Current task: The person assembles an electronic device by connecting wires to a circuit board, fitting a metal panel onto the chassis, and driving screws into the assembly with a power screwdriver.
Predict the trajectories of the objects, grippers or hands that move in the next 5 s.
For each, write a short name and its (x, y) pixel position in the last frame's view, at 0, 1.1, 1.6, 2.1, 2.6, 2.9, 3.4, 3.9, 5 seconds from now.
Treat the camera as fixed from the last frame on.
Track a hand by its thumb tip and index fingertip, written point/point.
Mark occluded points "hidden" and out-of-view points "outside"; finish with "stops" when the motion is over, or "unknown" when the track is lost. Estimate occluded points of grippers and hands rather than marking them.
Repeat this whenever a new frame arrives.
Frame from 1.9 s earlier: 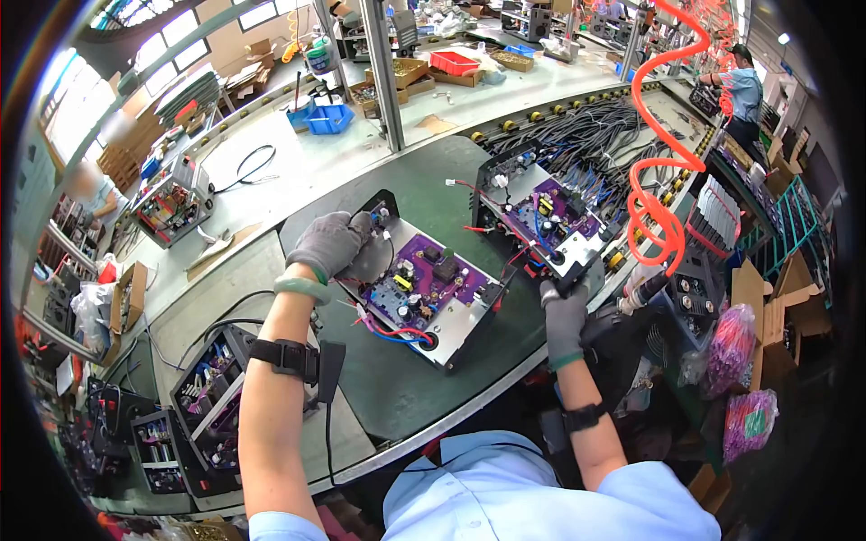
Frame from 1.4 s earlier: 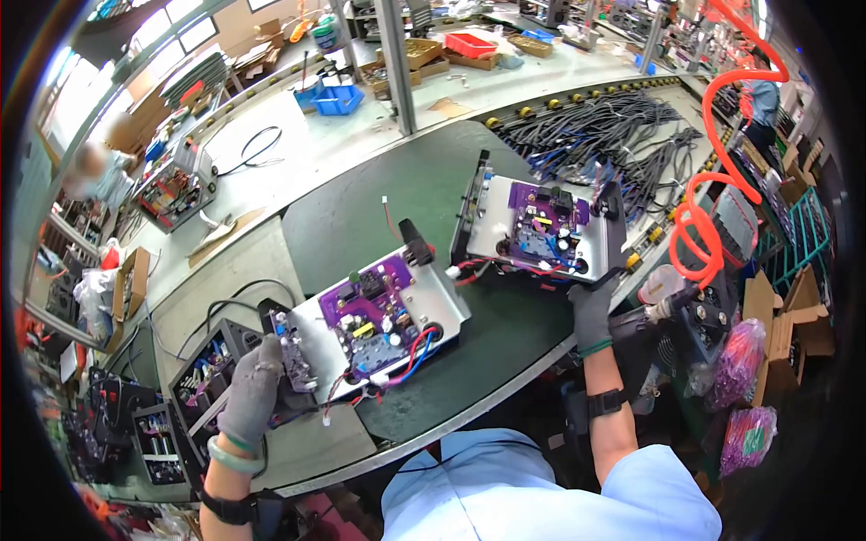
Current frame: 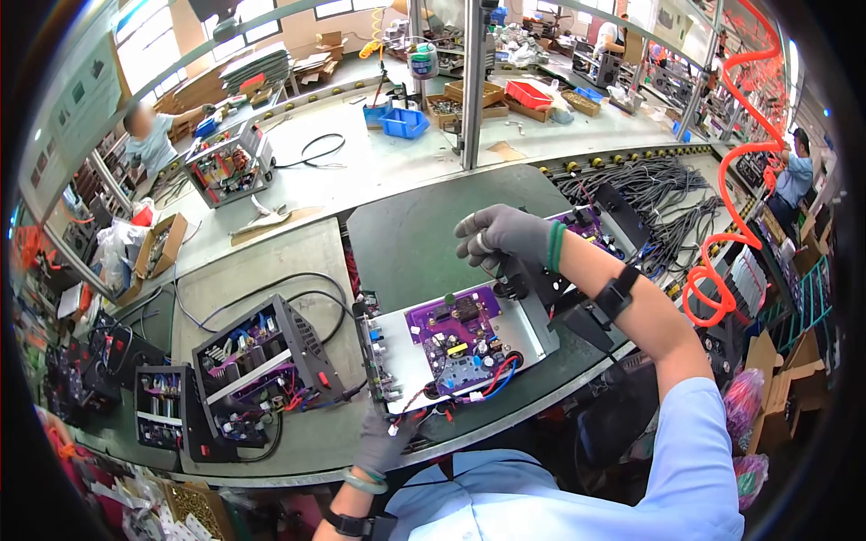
left hand: (412, 417)/(407, 396) (402, 321)/(405, 302) (401, 318)/(405, 302) (399, 316)/(404, 298) (503, 362)/(517, 329) (501, 341)/(495, 338) (503, 356)/(498, 340) (480, 409)/(476, 396) (493, 405)/(487, 390)
right hand: (471, 250)/(460, 239) (483, 285)/(480, 283) (487, 294)/(492, 290) (495, 306)/(491, 300) (529, 360)/(522, 353) (512, 330)/(513, 319) (508, 326)/(515, 325) (493, 330)/(502, 328) (506, 358)/(497, 352)

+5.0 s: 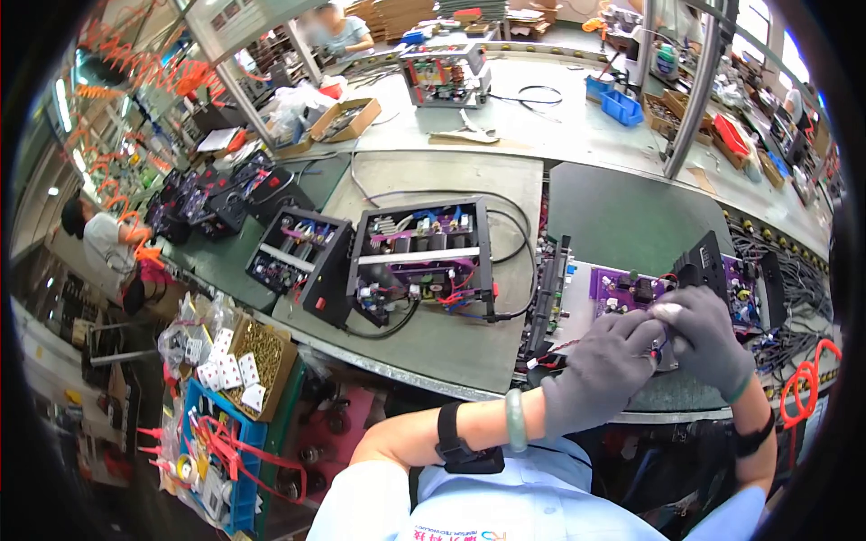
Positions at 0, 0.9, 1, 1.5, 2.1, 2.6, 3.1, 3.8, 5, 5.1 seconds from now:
left hand: (640, 380)/(643, 364) (593, 316)/(597, 274) (572, 319)/(570, 273) (553, 330)/(552, 290) (566, 342)/(553, 293) (579, 371)/(607, 344) (574, 397)/(590, 356) (568, 377)/(593, 340) (585, 334)/(589, 325) (590, 320)/(594, 308)
right hand: (664, 346)/(663, 336) (661, 313)/(668, 311) (664, 316)/(666, 312) (664, 315)/(668, 312) (656, 320)/(659, 313) (620, 314)/(616, 295) (567, 416)/(554, 406) (608, 360)/(631, 320) (629, 374)/(623, 350) (623, 387)/(608, 357)

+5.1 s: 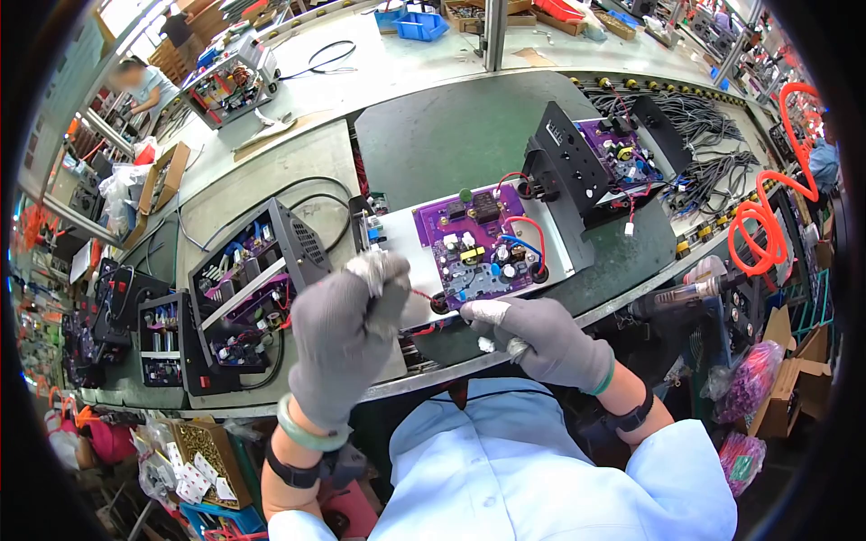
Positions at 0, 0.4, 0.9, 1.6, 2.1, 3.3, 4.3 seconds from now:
metal chassis with purple circuit board: (465, 252) (465, 252) (465, 252) (465, 252) (465, 252) (465, 252) (490, 233)
left hand: (404, 293)/(401, 277) (467, 237)/(457, 211) (476, 239)/(472, 242) (402, 214)/(406, 213) (415, 210)/(408, 206) (398, 190)/(406, 167) (363, 275)/(383, 250)
right hand: (510, 330)/(470, 310) (467, 337)/(458, 320) (433, 341)/(425, 317) (431, 303)/(418, 292) (422, 303)/(418, 292) (444, 303)/(434, 294) (409, 247)/(412, 243)

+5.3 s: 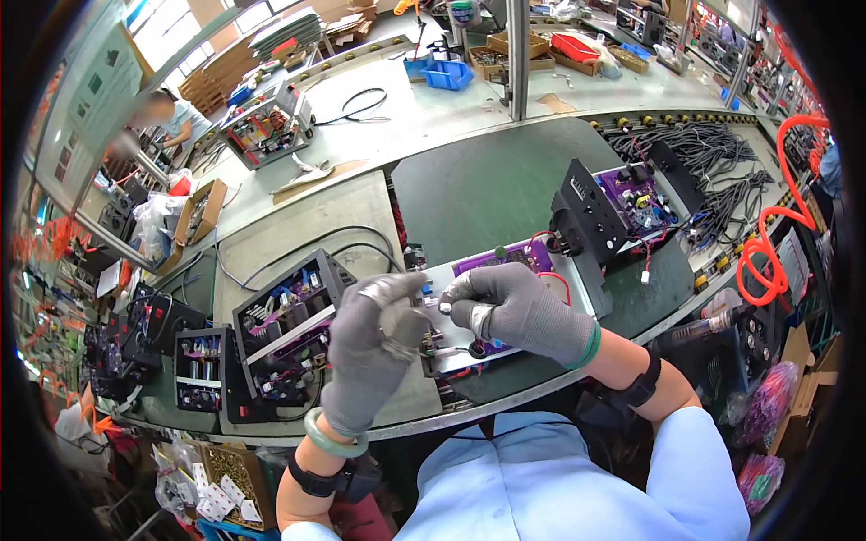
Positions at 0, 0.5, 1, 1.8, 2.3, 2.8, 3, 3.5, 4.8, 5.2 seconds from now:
metal chassis with purple circuit board: (498, 265) (498, 265) (496, 311) (492, 309) (531, 293) (560, 274) (554, 278) (535, 285) (529, 290) (524, 291)
green work pallet: (520, 227) (520, 227) (520, 227) (520, 227) (534, 227) (558, 215) (558, 210) (546, 214) stops
thin wire with white connectors: hidden hidden hidden hidden hidden hidden hidden (427, 226) (486, 304) (438, 313)
left hand: (426, 310)/(415, 281) (416, 309)/(407, 285) (422, 334)/(408, 284) (422, 331)/(409, 285) (470, 319)/(449, 278) (418, 241)/(416, 236) (414, 251)/(413, 248) (417, 194)/(412, 201) (500, 279)/(466, 277) (491, 245)/(483, 256)
right hand: (452, 312)/(446, 310) (449, 295)/(445, 294) (438, 304)/(444, 310) (436, 305)/(443, 310) (563, 237)/(554, 209) (618, 215)/(607, 208) (615, 217)/(603, 208) (589, 230)/(580, 221) (578, 238)/(567, 225) (578, 240)/(566, 229)

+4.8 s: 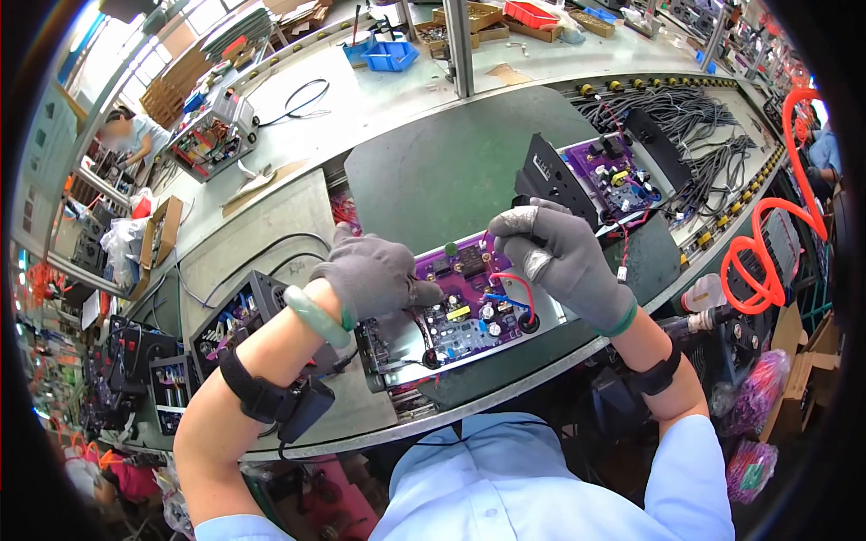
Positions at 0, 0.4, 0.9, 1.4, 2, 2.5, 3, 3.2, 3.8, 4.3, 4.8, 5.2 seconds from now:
metal chassis with purple circuit board: (457, 308) (451, 310) (457, 306) (449, 325) (504, 310) (514, 301) (513, 300) (509, 303) (520, 278) (525, 277) (525, 274) (531, 270)
green work pallet: (484, 216) (479, 217) (479, 217) (479, 217) (499, 199) (510, 194) (510, 194) (510, 194) (484, 216) stops
thin wire with white connectors: (419, 319) (352, 349) (370, 305) (391, 320) (446, 302) (468, 285) (464, 283) (464, 288) (452, 292) stops
left hand: (427, 295)/(391, 294) (399, 266)/(397, 276) (363, 313)/(366, 292) (363, 309)/(340, 276) (426, 304)/(412, 287) (440, 296)/(414, 257) (440, 295)/(422, 268) (439, 295)/(425, 290) (406, 370)/(404, 358) (419, 345)/(418, 336) (453, 350)/(455, 338) (437, 354)/(435, 353)
right hand: (511, 246)/(497, 231) (509, 250)/(495, 236) (382, 313)/(381, 292) (387, 281)/(381, 273) (445, 264)/(436, 254) (460, 251)/(452, 242) (456, 257)/(450, 244) (451, 254)/(451, 253) (586, 211)/(573, 186) (593, 207)/(579, 188) (592, 207)/(582, 195) (599, 204)/(590, 194)

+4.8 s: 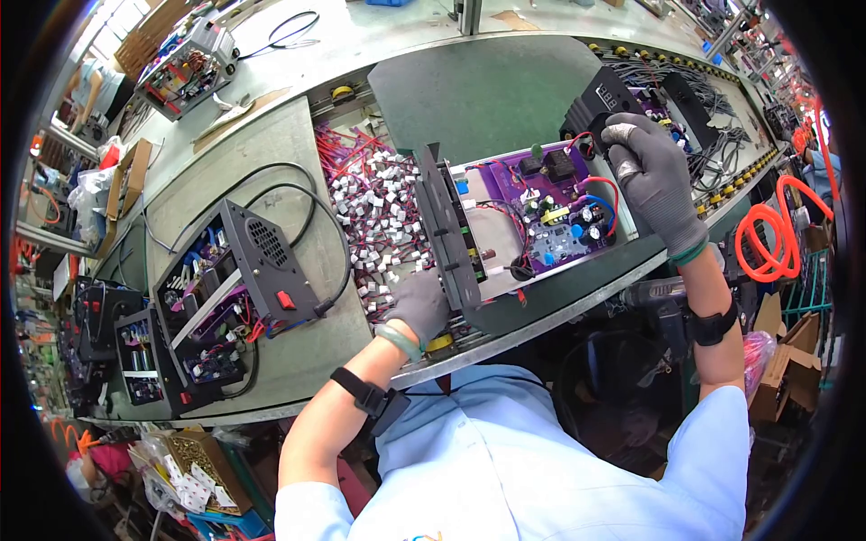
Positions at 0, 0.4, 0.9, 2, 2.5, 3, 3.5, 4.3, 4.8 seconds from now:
metal chassis with purple circuit board: (533, 214) (539, 210) (544, 211) (522, 214) (444, 265) stops
green work pallet: (509, 138) (509, 138) (509, 138) (508, 136) (455, 150) stops
red two-lead wire with sleeved terminals: hidden hidden (404, 250) (363, 275) (478, 198) (457, 178) (472, 202) (435, 206) (441, 203)
left hand: (446, 295)/(448, 282) (429, 298)/(426, 297) (395, 264)/(391, 265) (378, 282)/(388, 294) (465, 212)/(478, 209) (453, 208)/(451, 196) (440, 209)/(442, 199) (440, 224)/(437, 216) (443, 230)/(439, 217)
right hand: (621, 147)/(612, 133) (626, 147)/(619, 135) (625, 144)/(617, 133) (613, 150)/(603, 141) (514, 210)/(484, 189) (477, 196)/(472, 176) (481, 215)/(479, 199) (488, 243)/(483, 232) (477, 238)/(478, 230)

